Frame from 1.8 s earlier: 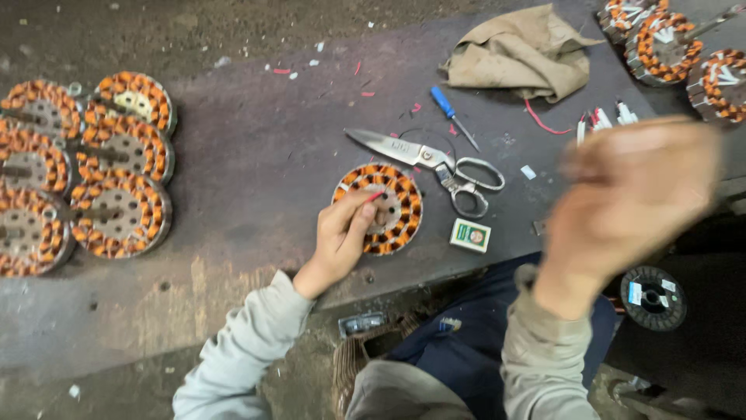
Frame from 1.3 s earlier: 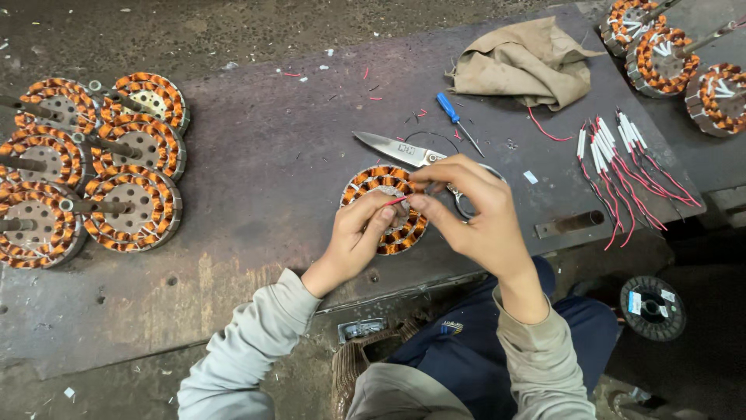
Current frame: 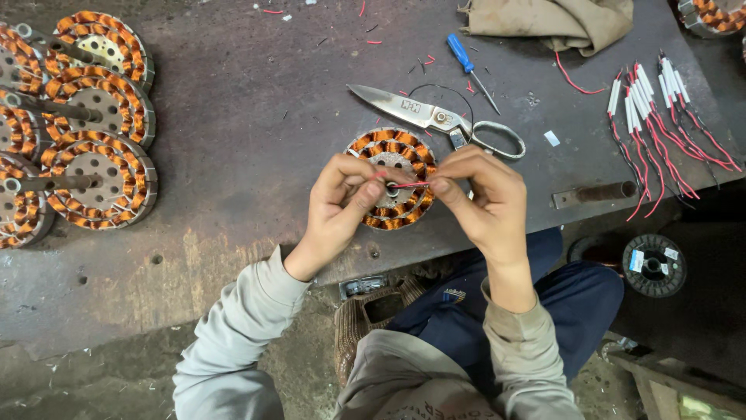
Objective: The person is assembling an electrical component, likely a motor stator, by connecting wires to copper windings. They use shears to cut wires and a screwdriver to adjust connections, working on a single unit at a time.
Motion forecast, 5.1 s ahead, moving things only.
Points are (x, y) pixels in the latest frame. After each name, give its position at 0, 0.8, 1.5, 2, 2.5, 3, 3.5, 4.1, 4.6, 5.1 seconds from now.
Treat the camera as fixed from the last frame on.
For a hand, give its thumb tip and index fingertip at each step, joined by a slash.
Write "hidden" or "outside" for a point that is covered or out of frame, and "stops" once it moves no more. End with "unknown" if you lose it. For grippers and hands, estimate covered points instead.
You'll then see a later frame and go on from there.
copper-wound stator with shaft and lead wires: (390, 180) (393, 184) (385, 194) (377, 199) (390, 193) (469, 261) outside outside outside outside
left hand: (376, 187)/(374, 178) (360, 180)/(358, 171) (378, 206)/(382, 184) (342, 152)/(343, 139) (367, 149)/(377, 150) (381, 181)/(401, 194) (407, 216)/(406, 216) (398, 217)/(399, 217) (408, 217)/(405, 217) (420, 221)/(416, 218)
right hand: (428, 181)/(435, 177) (420, 199)/(425, 194) (383, 210)/(389, 186) (374, 202)/(384, 187) (392, 194)/(394, 179) (511, 256)/(506, 239) outside outside outside (464, 105)/(479, 88)

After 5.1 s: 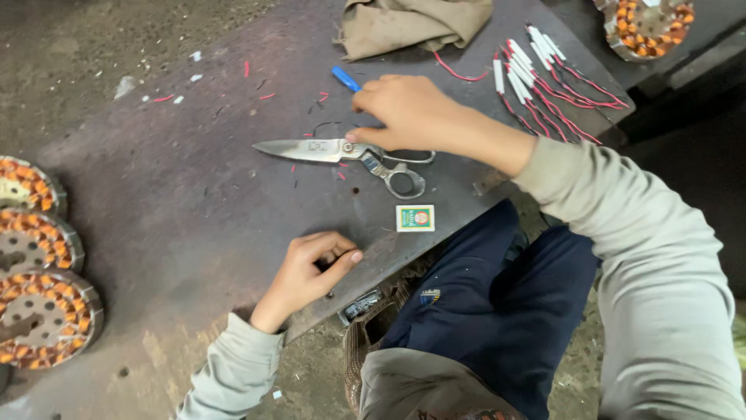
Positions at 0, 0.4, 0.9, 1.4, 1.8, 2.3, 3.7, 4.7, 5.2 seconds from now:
large metal shears: (349, 149) (342, 157) (348, 156) (360, 159) (358, 147) (369, 147) (357, 336) (356, 340) (345, 333)
short black wire: (329, 124) (329, 164) (330, 212) (303, 216) (295, 187) (245, 150) (266, 335) (266, 320) (255, 319)
left hand: (356, 256)/(353, 254) (325, 232)/(313, 196) (259, 197)/(271, 202) (213, 194)/(227, 188) (214, 190)/(211, 172) (225, 194)/(227, 179) (316, 338)/(310, 330) (316, 329)/(313, 323) (313, 325)/(308, 319)
right hand: (356, 136)/(366, 115) (351, 170)/(366, 177) (363, 231)/(372, 244) (414, 190)/(405, 162) (411, 171)/(398, 138) (399, 194)/(424, 185) (354, 382)/(359, 341) (348, 377)/(353, 350) (344, 377)/(344, 334)

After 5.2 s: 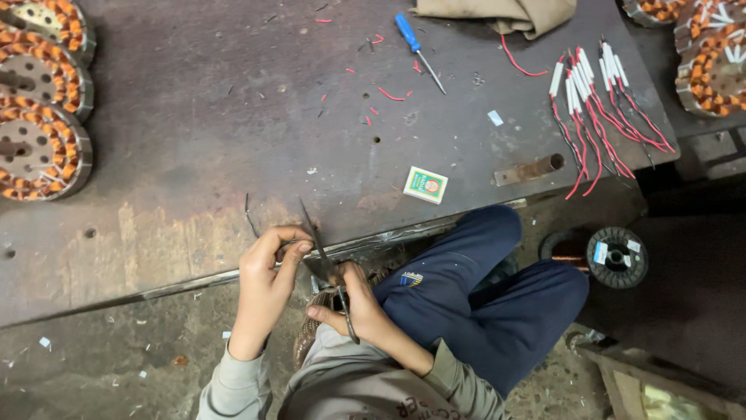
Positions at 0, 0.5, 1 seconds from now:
right hand: (313, 307)/(328, 269) (313, 304)/(330, 282) (319, 295)/(338, 303)

